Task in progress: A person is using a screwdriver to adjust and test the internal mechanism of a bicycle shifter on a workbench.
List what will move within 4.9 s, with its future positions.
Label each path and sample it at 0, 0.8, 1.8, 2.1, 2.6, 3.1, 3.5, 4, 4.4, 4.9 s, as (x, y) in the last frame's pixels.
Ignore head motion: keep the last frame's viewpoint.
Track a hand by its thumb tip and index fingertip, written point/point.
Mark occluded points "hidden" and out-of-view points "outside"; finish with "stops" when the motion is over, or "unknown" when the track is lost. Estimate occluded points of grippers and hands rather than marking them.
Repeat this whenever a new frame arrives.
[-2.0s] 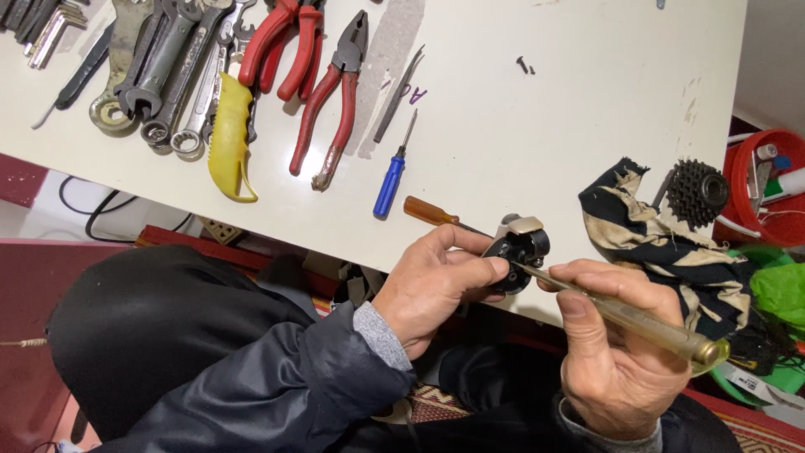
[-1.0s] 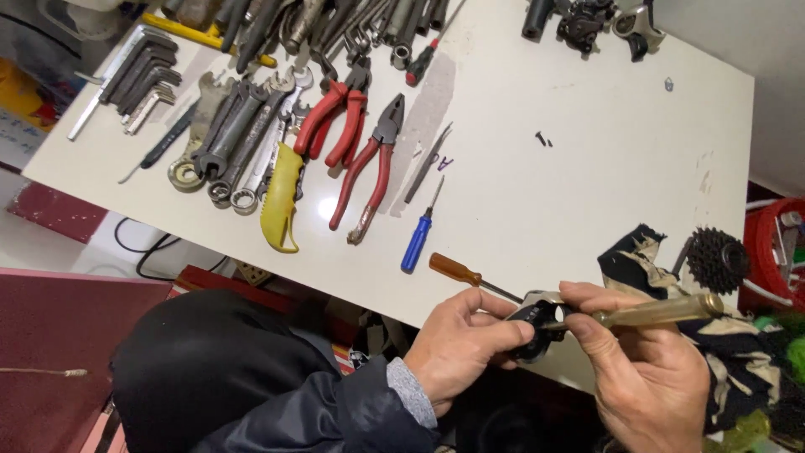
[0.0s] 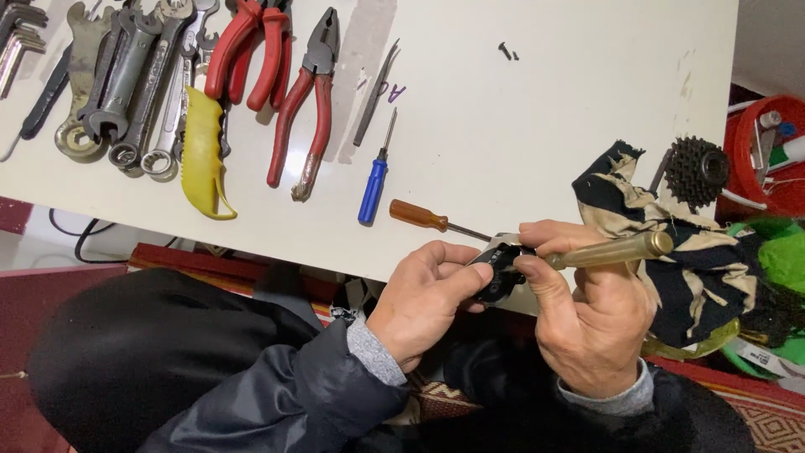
clear yellowish-handled screwdriver: (594, 254) (589, 260) (584, 284) (583, 286) (584, 294) (580, 286) (574, 287) (581, 286) (572, 291) (578, 292)
left hand: (488, 266)/(482, 261) (490, 283)/(485, 264) (486, 283)/(483, 268) (483, 281)/(481, 267) (485, 283)/(483, 269) (484, 284)/(483, 271) (484, 281)/(481, 268) stops
right hand: (526, 251)/(541, 253) (526, 255)/(544, 253) (512, 266)/(538, 263) (513, 269)/(533, 268) (514, 276)/(532, 269) (519, 274)/(527, 267) stops

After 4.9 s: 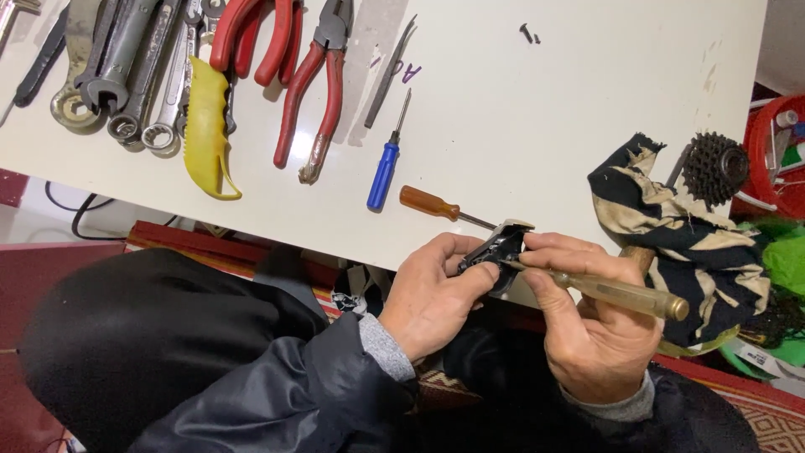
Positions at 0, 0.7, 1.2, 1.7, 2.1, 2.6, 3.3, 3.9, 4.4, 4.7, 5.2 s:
clear yellowish-handled screwdriver: (596, 288) (584, 285) (579, 285) (582, 294) (605, 294) (592, 255) (584, 267) (579, 262) (587, 264) (592, 266) (609, 269)
black shifter cover with clamp ring: (501, 257) (499, 256) (496, 254) (496, 252) (503, 252) (510, 254) (511, 260) (508, 260) (510, 263) (510, 263) (519, 264)
left hand: (493, 268)/(491, 255) (493, 271)/(487, 256) (489, 266)/(484, 256) (490, 266)/(483, 252) (493, 267)/(488, 250) (500, 267)/(494, 253) (488, 252)/(491, 260) (479, 253)/(484, 258) (482, 253)/(484, 256) (485, 253)/(485, 258) (490, 251)/(490, 263)
right hand: (529, 264)/(543, 257) (520, 259)/(541, 261) (517, 258)/(538, 260) (516, 263)/(544, 263) (533, 262)/(570, 258) (540, 258)/(550, 243) (530, 260)/(537, 248) (528, 258)/(535, 249) (532, 258)/(538, 251) (533, 256)/(541, 250) (544, 256)/(552, 249)

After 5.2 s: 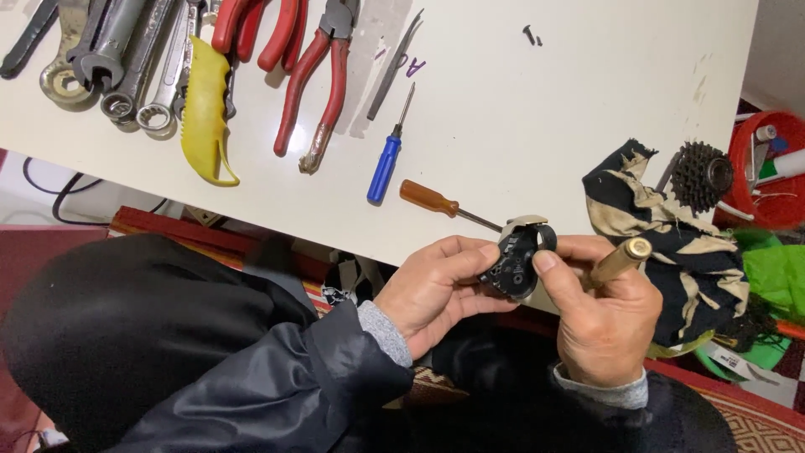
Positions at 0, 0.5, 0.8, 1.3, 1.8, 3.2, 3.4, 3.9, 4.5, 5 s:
clear yellowish-handled screwdriver: (609, 268) (624, 282) (658, 280) (638, 277) (654, 276) (678, 248) (727, 288) (641, 278) (627, 269) (628, 269)
black shifter cover with clamp ring: (522, 260) (538, 262) (565, 260) (557, 261) (569, 260) (549, 227) stops
left hand: (493, 247)/(492, 260) (495, 249)/(500, 256) (491, 242)/(492, 252) (489, 239)/(501, 251) (488, 241)/(508, 239) (487, 243)/(500, 238) (486, 243)/(503, 245) (491, 246)/(500, 255) stops
right hand: (546, 254)/(553, 247) (569, 256)/(573, 244) (597, 252)/(612, 240) (583, 253)/(596, 242) (598, 252)/(612, 242) (648, 229)/(627, 242) (724, 274)/(659, 255) (564, 263)/(570, 262) (560, 254)/(562, 253) (567, 249)/(567, 252)

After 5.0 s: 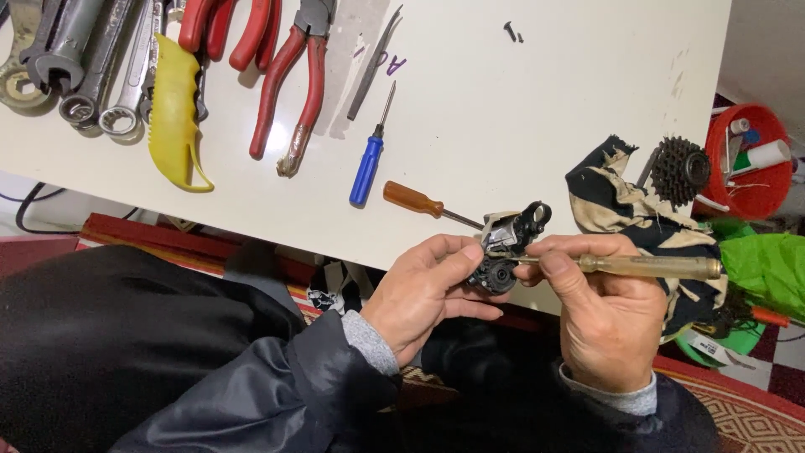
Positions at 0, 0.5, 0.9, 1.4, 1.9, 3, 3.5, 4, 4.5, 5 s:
clear yellowish-handled screwdriver: (609, 264) (610, 266) (613, 273) (615, 273) (627, 272) (621, 277) (689, 293) (599, 284) (564, 296) (571, 294)
left hand: (479, 245)/(486, 253) (479, 247)/(486, 252) (479, 248)/(487, 253) (479, 248)/(488, 252) (480, 248)/(490, 251) (487, 255)/(493, 256) (486, 259)/(494, 257) stops
right hand: (549, 246)/(549, 249) (550, 246)/(550, 250) (549, 254)/(555, 255) (551, 254)/(558, 253) (568, 250)/(568, 252) (556, 256)/(559, 258) (628, 260)/(622, 253) (536, 269)/(534, 268) (511, 271)/(512, 266) (520, 267)/(523, 270)

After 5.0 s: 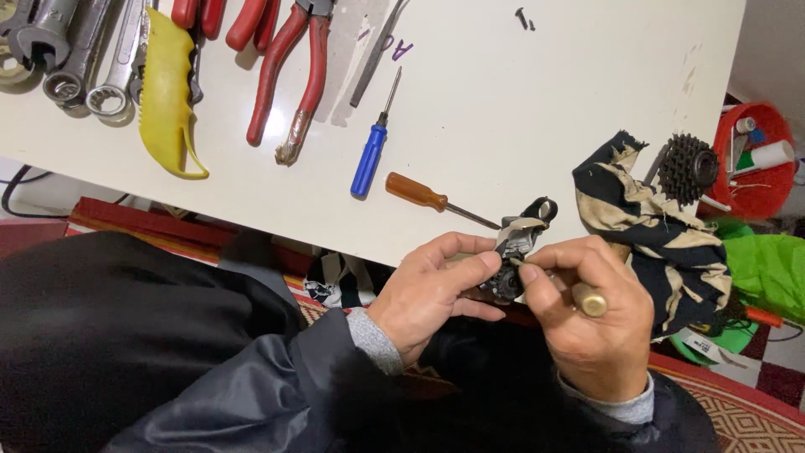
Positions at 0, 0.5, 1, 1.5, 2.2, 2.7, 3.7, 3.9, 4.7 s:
clear yellowish-handled screwdriver: (580, 294) (593, 281) (579, 285) (556, 294) (557, 285) (562, 283) (555, 283) stops
left hand: (496, 257)/(502, 254) (489, 251)/(499, 253) (493, 252)/(501, 253) (494, 254)/(501, 261) (490, 255)/(500, 260) (490, 252)/(500, 262) (488, 252)/(495, 264) (488, 253)/(496, 264) (486, 254)/(489, 266)
right hand: (528, 265)/(531, 268) (533, 262)/(531, 268) (528, 264)/(525, 271) (518, 267)/(519, 266) (519, 267)/(518, 275) (521, 267)/(520, 271) (514, 266)/(514, 270) (514, 268)/(514, 274) (510, 266)/(507, 268)

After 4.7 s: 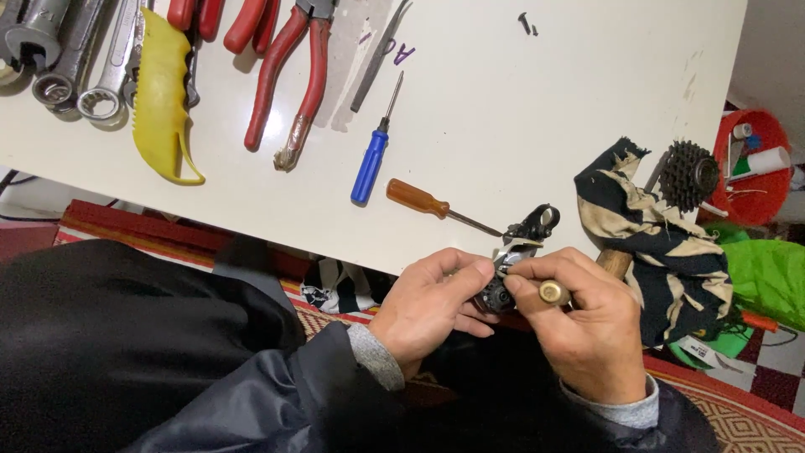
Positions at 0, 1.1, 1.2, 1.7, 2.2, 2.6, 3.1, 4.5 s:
clear yellowish-handled screwdriver: (555, 293) (574, 271) (576, 270) (574, 267) (613, 238) (584, 251) (585, 253) (574, 244)
bicycle shifter mechanism with silver top: (502, 277) (505, 278) (507, 278) (509, 276) (508, 272) (505, 269) (506, 269) (492, 251)
left hand: (490, 264)/(492, 275) (492, 263)/(497, 276) (491, 263)/(496, 277) (489, 262)/(498, 275) (486, 259)/(496, 271) (484, 256)/(492, 265) (484, 254)/(491, 264) (469, 235)/(482, 247)
right hand: (515, 277)/(512, 279) (516, 275)/(524, 276) (515, 274)/(526, 277) (524, 272)/(529, 275) (585, 240)/(564, 237) (547, 259)/(549, 242) (547, 263)/(547, 246) (558, 245)/(587, 226)

